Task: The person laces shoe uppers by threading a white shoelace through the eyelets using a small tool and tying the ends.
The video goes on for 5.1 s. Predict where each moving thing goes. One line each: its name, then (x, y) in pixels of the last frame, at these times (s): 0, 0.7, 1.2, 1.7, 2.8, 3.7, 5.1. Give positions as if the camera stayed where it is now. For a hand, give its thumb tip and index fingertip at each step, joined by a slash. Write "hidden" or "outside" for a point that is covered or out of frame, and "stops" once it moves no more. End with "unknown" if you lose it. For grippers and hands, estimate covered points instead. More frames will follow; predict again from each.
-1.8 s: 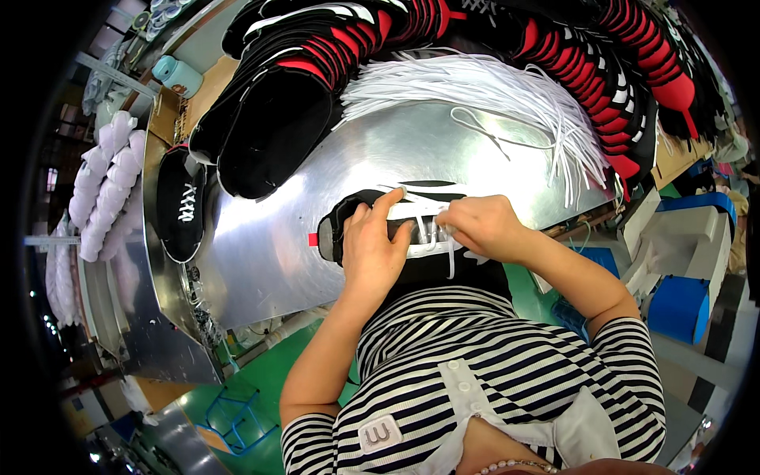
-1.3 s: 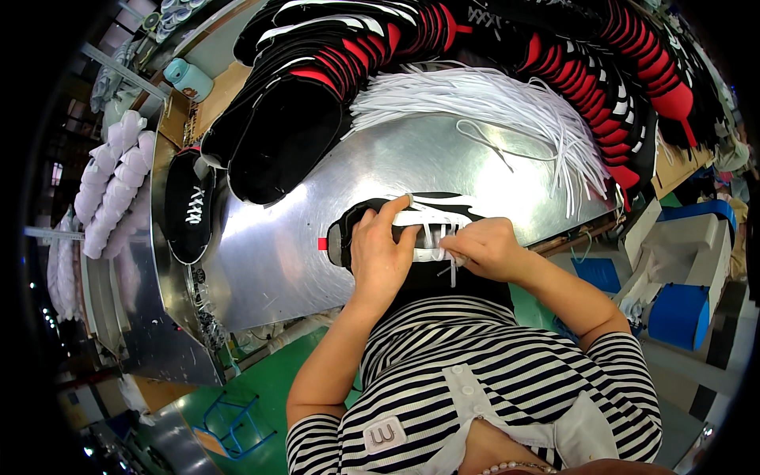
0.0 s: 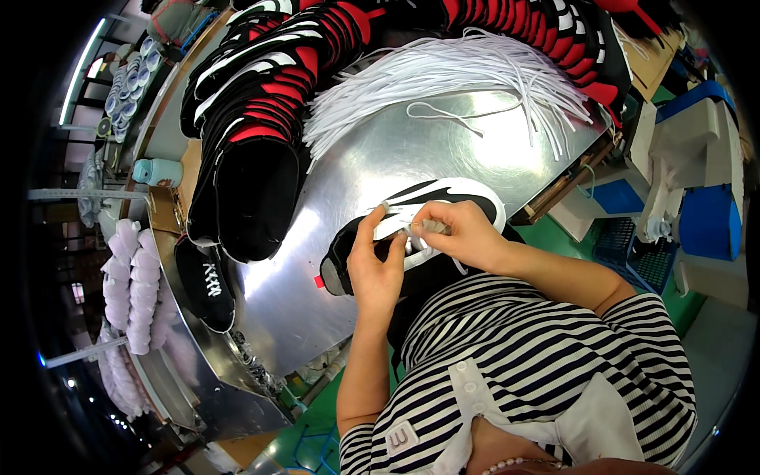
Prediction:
black and white shoe upper: (410, 235) (397, 222) (385, 214) (387, 226) (395, 224) (391, 233) (385, 247)
white shoelace: (418, 239) (421, 213) (398, 203) (411, 218) (416, 210) (408, 232) (413, 245)
small metal lacing tool: (432, 226) (448, 233) (460, 223) (452, 244) (452, 232) (406, 246) (404, 206)
left hand: (397, 236)/(379, 209) (413, 247)/(399, 227) (401, 236)/(392, 226) (399, 242)/(391, 229) (418, 235)/(398, 235) (414, 256)/(407, 255) (392, 232)/(357, 220)
right hand: (418, 225)/(420, 222) (437, 242)/(451, 228) (443, 245)/(447, 239) (437, 260)/(434, 254) (446, 239)/(449, 226) (434, 238)/(411, 226) (389, 219)/(387, 212)

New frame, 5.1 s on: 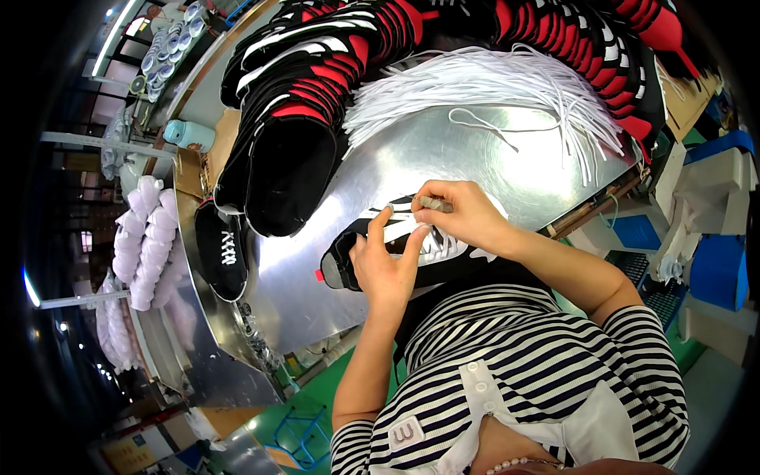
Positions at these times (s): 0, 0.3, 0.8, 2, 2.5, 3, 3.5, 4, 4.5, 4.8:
black and white shoe upper: (410, 241) (409, 241) (413, 240) (418, 233) (416, 226) (413, 234) (415, 233) (419, 232) stops
white shoelace: (437, 243) (439, 242) (436, 248) (427, 236) (433, 223) (429, 227) (431, 224) (433, 221) (436, 223) (440, 227)
small metal lacing tool: (435, 204) (447, 209) (426, 223) (438, 229) (476, 256) (457, 243) (456, 258) (454, 260) (459, 252) (457, 178)
left hand: (419, 227)/(386, 210) (424, 231)/(392, 212) (417, 239)/(399, 214) (410, 229)/(395, 205) (400, 241)/(377, 214) (413, 263)/(402, 253) (422, 258)/(403, 250) (426, 256)/(410, 247) (423, 260)/(416, 243) (426, 277)/(416, 269)
right hand: (419, 214)/(417, 207) (439, 220)/(440, 208) (438, 235)/(435, 216) (431, 239)/(423, 232) (454, 262)/(446, 253) (430, 253)/(433, 255) (449, 263)/(455, 251) (450, 262)/(459, 256) (454, 249)/(460, 244) (450, 187)/(452, 173)

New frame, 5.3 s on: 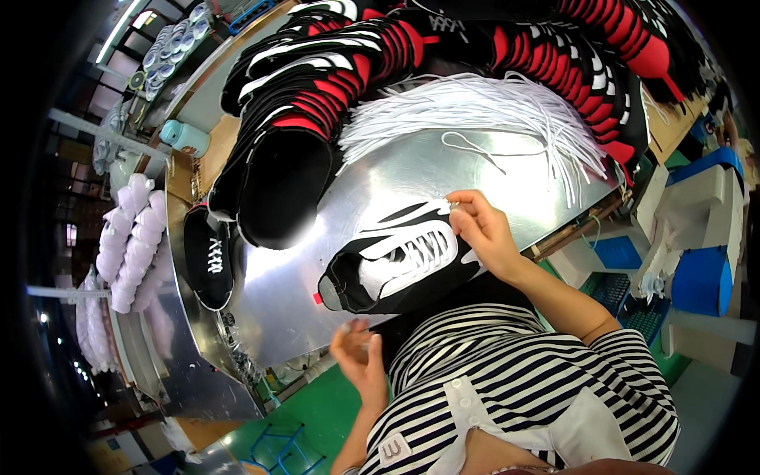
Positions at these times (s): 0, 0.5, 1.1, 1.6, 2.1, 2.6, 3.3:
black and white shoe upper: (401, 258) (219, 309) (206, 250) stops
white shoelace: (424, 248) (292, 251) (206, 253) stops
small metal lacing tool: (455, 205) (471, 171) (503, 160) (403, 258) (479, 207) (409, 251) (421, 228)
black and white shoe upper: (285, 185) (285, 185) (285, 185) (254, 242) (348, 247) (349, 267) (366, 240)
white shoelace: (481, 150) (481, 150) (477, 165) (376, 271) (483, 266) (383, 261) (406, 264)
left hand: (371, 335)/(347, 324) (218, 306)/(205, 292) (238, 226)/(228, 222) (241, 285)/(229, 281) (387, 267)/(380, 248) (352, 272)/(345, 274) (373, 238)/(397, 237)
right hand: (453, 216)/(445, 204) (461, 178)/(464, 168) (490, 161)/(497, 158) (386, 297)/(349, 276) (454, 225)/(445, 219) (393, 260)/(392, 253) (402, 237)/(400, 238)

